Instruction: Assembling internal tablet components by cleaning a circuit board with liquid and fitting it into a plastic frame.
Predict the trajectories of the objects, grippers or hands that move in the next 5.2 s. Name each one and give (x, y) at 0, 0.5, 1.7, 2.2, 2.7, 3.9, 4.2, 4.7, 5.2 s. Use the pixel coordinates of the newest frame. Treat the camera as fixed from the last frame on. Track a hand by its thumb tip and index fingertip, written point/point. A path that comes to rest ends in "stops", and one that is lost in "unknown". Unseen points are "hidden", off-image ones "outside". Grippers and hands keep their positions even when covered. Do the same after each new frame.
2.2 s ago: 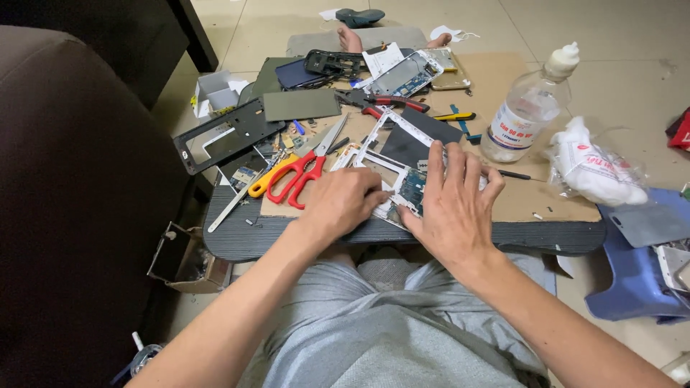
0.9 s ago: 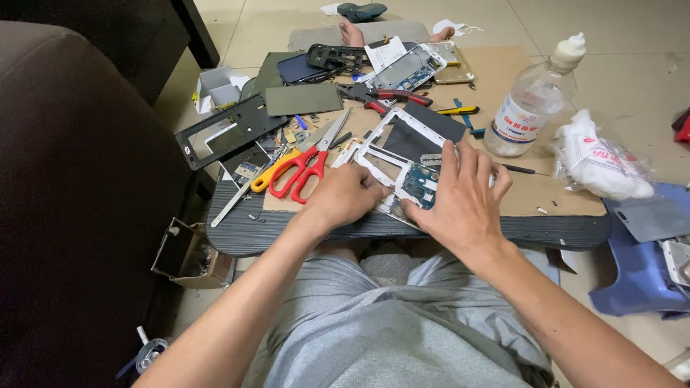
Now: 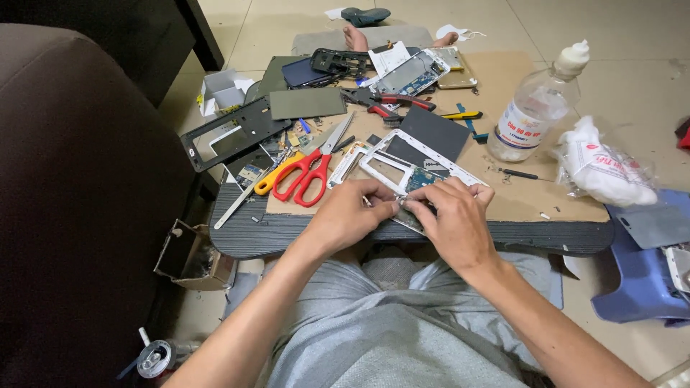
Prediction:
left hand: (392, 210)/(391, 203) (393, 209)/(394, 202) (386, 204)/(384, 200) (381, 202)/(388, 202) (393, 206)/(397, 207) (379, 196)/(384, 198) (380, 197)/(386, 199) (381, 200)/(388, 201) (387, 200)/(390, 202)
right hand: (408, 202)/(409, 200) (408, 200)/(409, 196) (423, 208)/(463, 159) (410, 212)/(459, 149) (409, 214)/(457, 148) (414, 215)/(456, 149) stops

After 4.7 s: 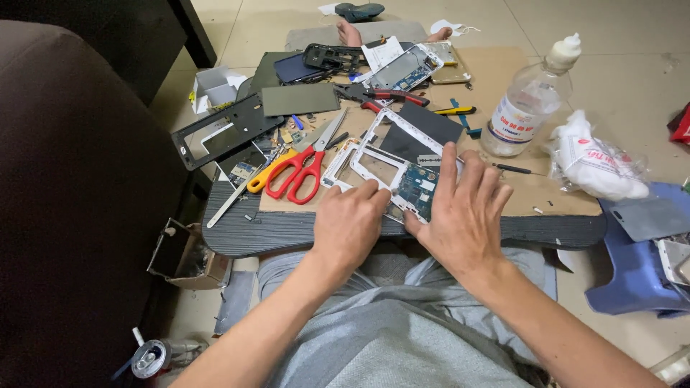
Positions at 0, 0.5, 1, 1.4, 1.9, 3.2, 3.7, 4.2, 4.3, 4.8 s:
white plastic tablet frame: (406, 163) (406, 164) (406, 163) (407, 163) (406, 162) (408, 163) (408, 164) (407, 163) (407, 164) (389, 187)
left hand: (376, 197)/(383, 198) (382, 198)/(385, 199) (388, 207)/(392, 211) (381, 203)/(383, 205) (383, 212)/(384, 211) (379, 208)/(380, 207) (387, 214)/(386, 213) (380, 208)/(379, 208) stops
right hand: (410, 214)/(448, 144) (411, 215)/(447, 146) (402, 210)/(452, 146) (402, 210)/(452, 148) (405, 209)/(453, 148) (406, 211)/(455, 149) (403, 209)/(456, 149) (402, 208)/(456, 150) (401, 207)/(457, 151) (402, 207)/(432, 171)

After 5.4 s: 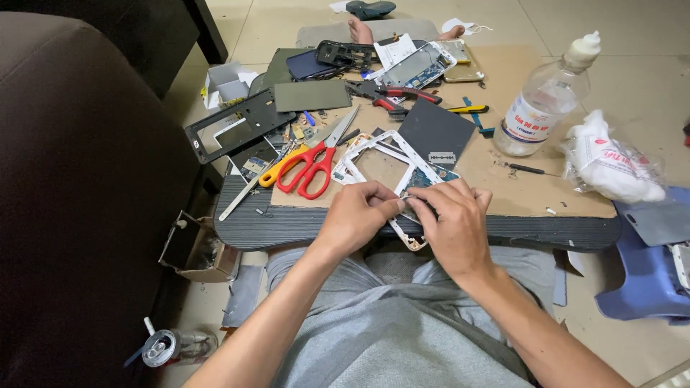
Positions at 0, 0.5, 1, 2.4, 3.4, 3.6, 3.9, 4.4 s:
white plastic tablet frame: (401, 188) (401, 187) (400, 182) (406, 163) stops
left hand: (397, 208)/(396, 204) (399, 209)/(397, 206) (374, 199)/(374, 197) (375, 191)/(379, 199) (373, 198)/(379, 199) (380, 203)/(382, 201) (375, 199)/(377, 199) (373, 196)/(375, 197)
right hand: (407, 199)/(406, 194) (407, 199)/(409, 196) (389, 224)/(442, 170) (405, 217)/(448, 148) (407, 218)/(446, 147) (408, 217)/(446, 148) (408, 218)/(443, 147) (409, 216)/(440, 144)

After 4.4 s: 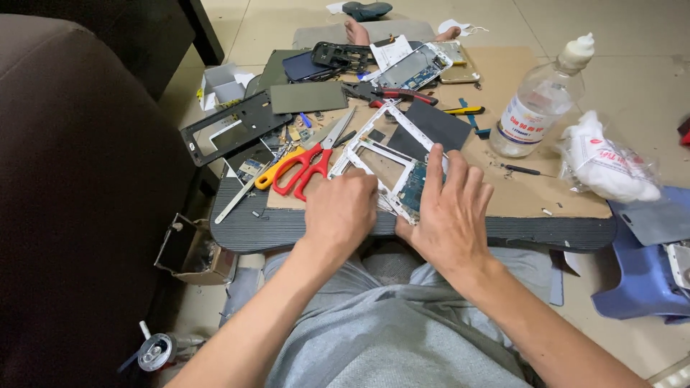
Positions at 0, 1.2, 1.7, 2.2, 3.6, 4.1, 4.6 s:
left hand: (367, 197)/(370, 198) (372, 199)/(370, 200) (368, 198)/(375, 201) (371, 203)/(371, 207) (371, 206)/(372, 212) (373, 202)/(371, 201) (366, 197)/(367, 199)
right hand: (404, 218)/(434, 146) (403, 217)/(432, 145) (403, 218)/(434, 146) (401, 217)/(434, 145) (400, 217)/(432, 145) (402, 216)/(408, 164) (397, 214)/(406, 183)

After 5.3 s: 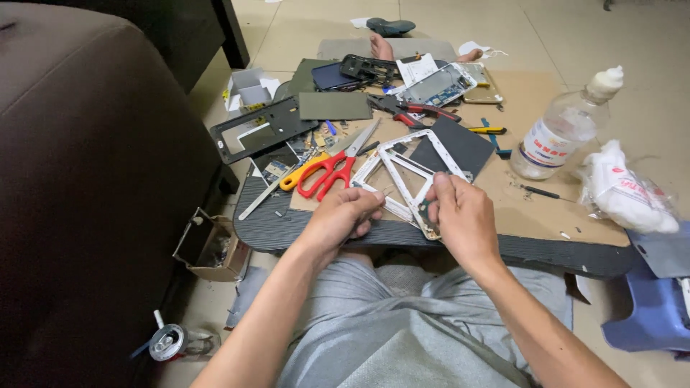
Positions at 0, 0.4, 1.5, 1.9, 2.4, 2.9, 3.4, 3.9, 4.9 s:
white plastic tablet frame: (425, 180) (443, 175) (414, 177) stops
plastic bag of cotton wool: (625, 194) (625, 194) (602, 175) (579, 180) (484, 184) (461, 196) (475, 194) (476, 209) (580, 188)
thin metal tweezers: (383, 197) (381, 202) (368, 181) (371, 183) (349, 210) stops
left hand: (381, 198)/(379, 205) (390, 189)/(392, 200) (377, 184)/(369, 174) (388, 186)/(370, 173) (438, 181)/(429, 201) (417, 172)/(424, 193) (406, 146)/(412, 166) (331, 111)/(337, 124) (400, 170)/(408, 171)
right hand: (444, 178)/(426, 206) (453, 169)/(438, 183) (534, 169)/(582, 156) (552, 196)/(575, 169) (458, 219)/(452, 185) (426, 193)/(426, 186) (437, 171)/(436, 174) (427, 180)/(434, 191) (536, 176)/(569, 150)

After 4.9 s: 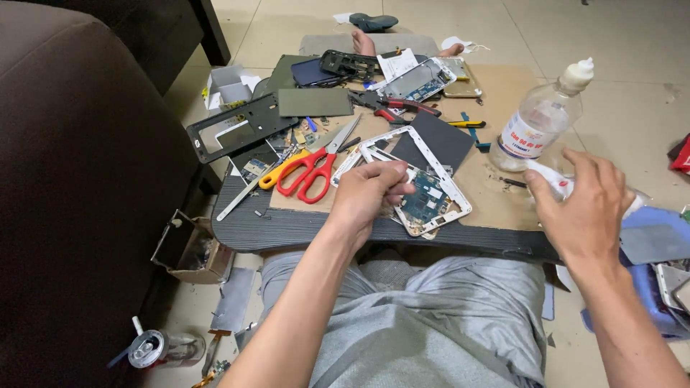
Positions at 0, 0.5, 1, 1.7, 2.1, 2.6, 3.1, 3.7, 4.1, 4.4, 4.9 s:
thin metal tweezers: (348, 207) (348, 207) (348, 207) (370, 187) (372, 184) (375, 186) (391, 191) (388, 193) stops
small tuft of cotton: (408, 172) (423, 193) (425, 194) (433, 191) (428, 195) (413, 187) (413, 193) stops
left hand: (398, 169)/(407, 170) (426, 181)/(417, 198) (416, 183)/(430, 202) (372, 198)/(362, 186) (375, 192)/(373, 187) (374, 195)/(379, 189) (385, 200)/(386, 196) (384, 200)/(385, 197) (386, 204)/(387, 198) (386, 205)/(387, 199) (385, 206)/(387, 204)
right hand: (533, 177)/(566, 152) (415, 211)/(419, 189) (428, 202)/(420, 188) (439, 193)/(432, 185) (434, 189)/(426, 196) (420, 192)/(412, 182) (411, 199)/(413, 191) (416, 193)/(409, 189) (412, 198)/(413, 184) (411, 199)/(417, 188) (410, 199)/(414, 190)

